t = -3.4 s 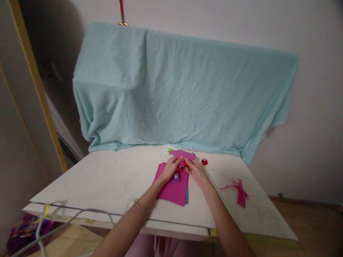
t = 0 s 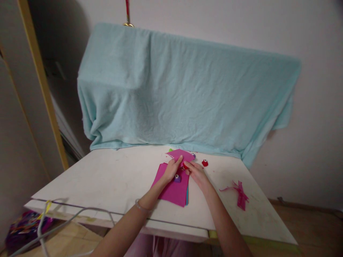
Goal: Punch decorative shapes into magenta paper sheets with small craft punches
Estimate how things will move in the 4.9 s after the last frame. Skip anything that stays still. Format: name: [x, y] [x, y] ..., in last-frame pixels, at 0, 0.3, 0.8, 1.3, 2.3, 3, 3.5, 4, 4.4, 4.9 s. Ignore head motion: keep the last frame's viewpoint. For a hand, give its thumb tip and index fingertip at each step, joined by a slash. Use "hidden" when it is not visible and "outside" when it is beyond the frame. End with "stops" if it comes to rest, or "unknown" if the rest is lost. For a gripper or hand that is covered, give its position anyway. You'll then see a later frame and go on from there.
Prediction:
magenta paper sheet with punched edges: [181, 155] [177, 154] [177, 154] [177, 155] hidden [181, 153] [184, 156] [186, 154] [187, 156] [187, 151]
red craft punch: [185, 166] [186, 165] [188, 165] [188, 164] [189, 163] [190, 164] stops
right hand: [185, 163]/[184, 165] [186, 162]/[184, 163] [189, 161]/[186, 161] [190, 161]/[187, 160] [192, 160]/[190, 158] [191, 160]/[190, 159] [191, 160]/[191, 160] [194, 159]/[193, 159] [194, 158]/[194, 158] [191, 160]/[191, 161]

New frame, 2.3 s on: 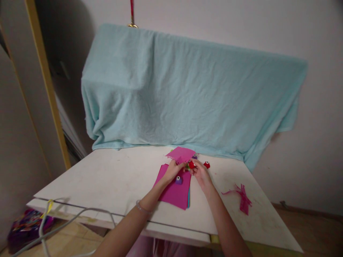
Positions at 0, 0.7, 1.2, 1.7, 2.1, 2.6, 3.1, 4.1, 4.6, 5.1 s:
magenta paper sheet with punched edges: hidden [183, 154] [186, 158] [188, 155] [189, 157] [189, 153] [191, 153] [191, 157] stops

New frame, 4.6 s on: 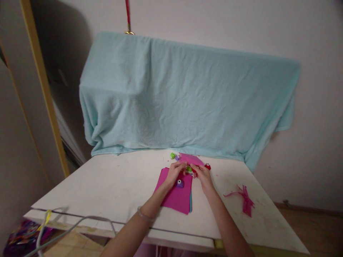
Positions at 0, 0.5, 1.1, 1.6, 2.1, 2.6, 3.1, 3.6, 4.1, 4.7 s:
left hand: [186, 163]/[187, 170] [186, 163]/[187, 171] [179, 158]/[185, 166] [184, 163]/[187, 168] [185, 163]/[187, 169] [185, 163]/[187, 169] [189, 166]/[188, 174] [191, 168]/[192, 171] [190, 166]/[189, 174] [190, 165]/[188, 174]

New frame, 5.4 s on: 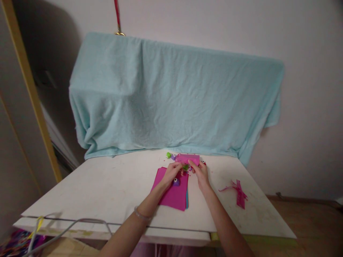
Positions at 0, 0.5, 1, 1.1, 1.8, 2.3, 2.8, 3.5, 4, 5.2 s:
left hand: [184, 163]/[184, 173] [185, 164]/[185, 172] [184, 162]/[184, 173] [184, 162]/[184, 173] [183, 163]/[183, 172] [181, 162]/[182, 170] [176, 158]/[182, 165] [183, 162]/[184, 169] [188, 166]/[186, 173] [188, 169]/[185, 173]

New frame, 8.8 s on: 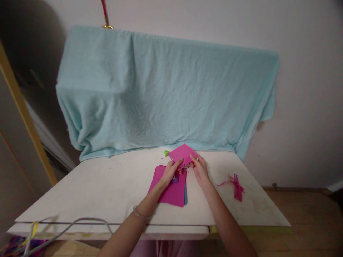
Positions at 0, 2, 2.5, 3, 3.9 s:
magenta paper sheet with punched edges: [184, 155] hidden [176, 155] [172, 144] hidden
red craft punch: hidden hidden hidden [185, 155] [197, 153]

